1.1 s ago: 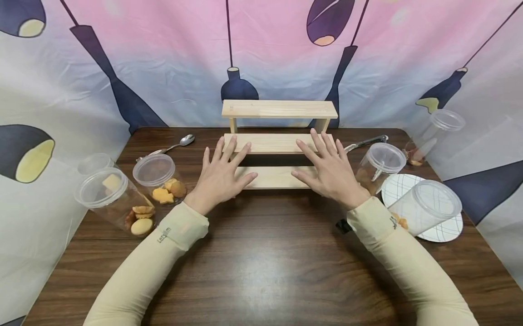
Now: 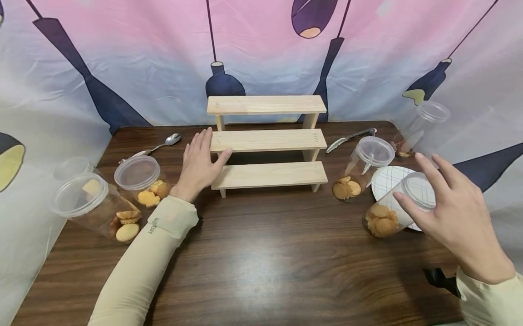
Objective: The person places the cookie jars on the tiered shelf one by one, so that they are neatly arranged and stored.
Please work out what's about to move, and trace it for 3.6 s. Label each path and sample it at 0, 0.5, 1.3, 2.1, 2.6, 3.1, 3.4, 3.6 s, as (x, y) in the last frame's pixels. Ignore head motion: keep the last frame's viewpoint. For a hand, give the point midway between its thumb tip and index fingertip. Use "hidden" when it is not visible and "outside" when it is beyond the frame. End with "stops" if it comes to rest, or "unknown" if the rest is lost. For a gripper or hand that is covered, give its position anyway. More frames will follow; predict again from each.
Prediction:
tall clear jar of round golden cookies: (400, 206) (400, 206) (398, 204) (391, 205) (366, 192) (346, 151) (334, 133) (321, 118)
right hand: (401, 174) (409, 189) (404, 190) (397, 191) (374, 172) (352, 127) (339, 104) (324, 87)

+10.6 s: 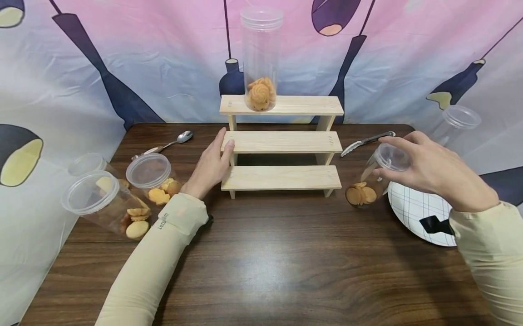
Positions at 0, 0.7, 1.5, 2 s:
tall clear jar of golden biscuits: (378, 176) (379, 176) (385, 131) (368, 80)
right hand: (372, 156) (373, 154) (385, 96) (368, 36)

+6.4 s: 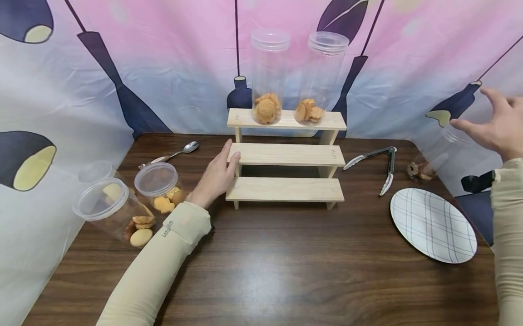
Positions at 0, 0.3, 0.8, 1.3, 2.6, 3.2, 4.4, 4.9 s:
clear jar of dark mixed cookies: (438, 154) (438, 154) (438, 154) (437, 153) (438, 155) (442, 138) (379, 116) (337, 118)
right hand: (472, 102) (466, 115) (454, 123) (448, 126) (449, 129) (454, 107) (376, 78) (323, 82)

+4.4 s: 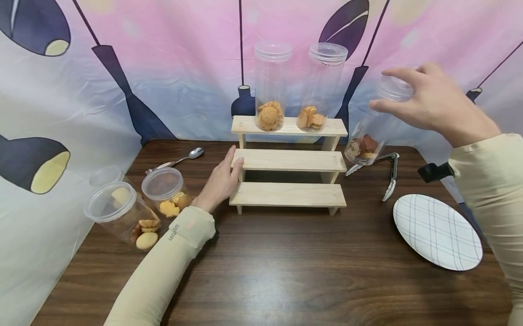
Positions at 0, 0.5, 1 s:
clear jar of dark mixed cookies: (378, 121) (337, 123) (296, 118)
right hand: (374, 85) (324, 89) (279, 85)

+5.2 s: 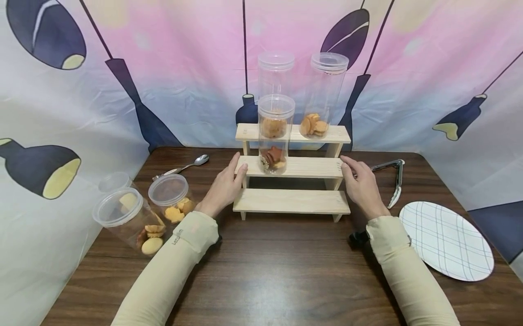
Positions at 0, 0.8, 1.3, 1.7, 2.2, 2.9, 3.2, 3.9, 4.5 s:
clear jar of sandwich cookies: (134, 223) (134, 223) (134, 223) (134, 223) (134, 223) (142, 225) (142, 226) (142, 226) (142, 230)
left hand: (236, 157) (235, 156) (217, 170) (154, 178) (113, 195) (126, 202) (129, 204) (130, 207) (130, 210)

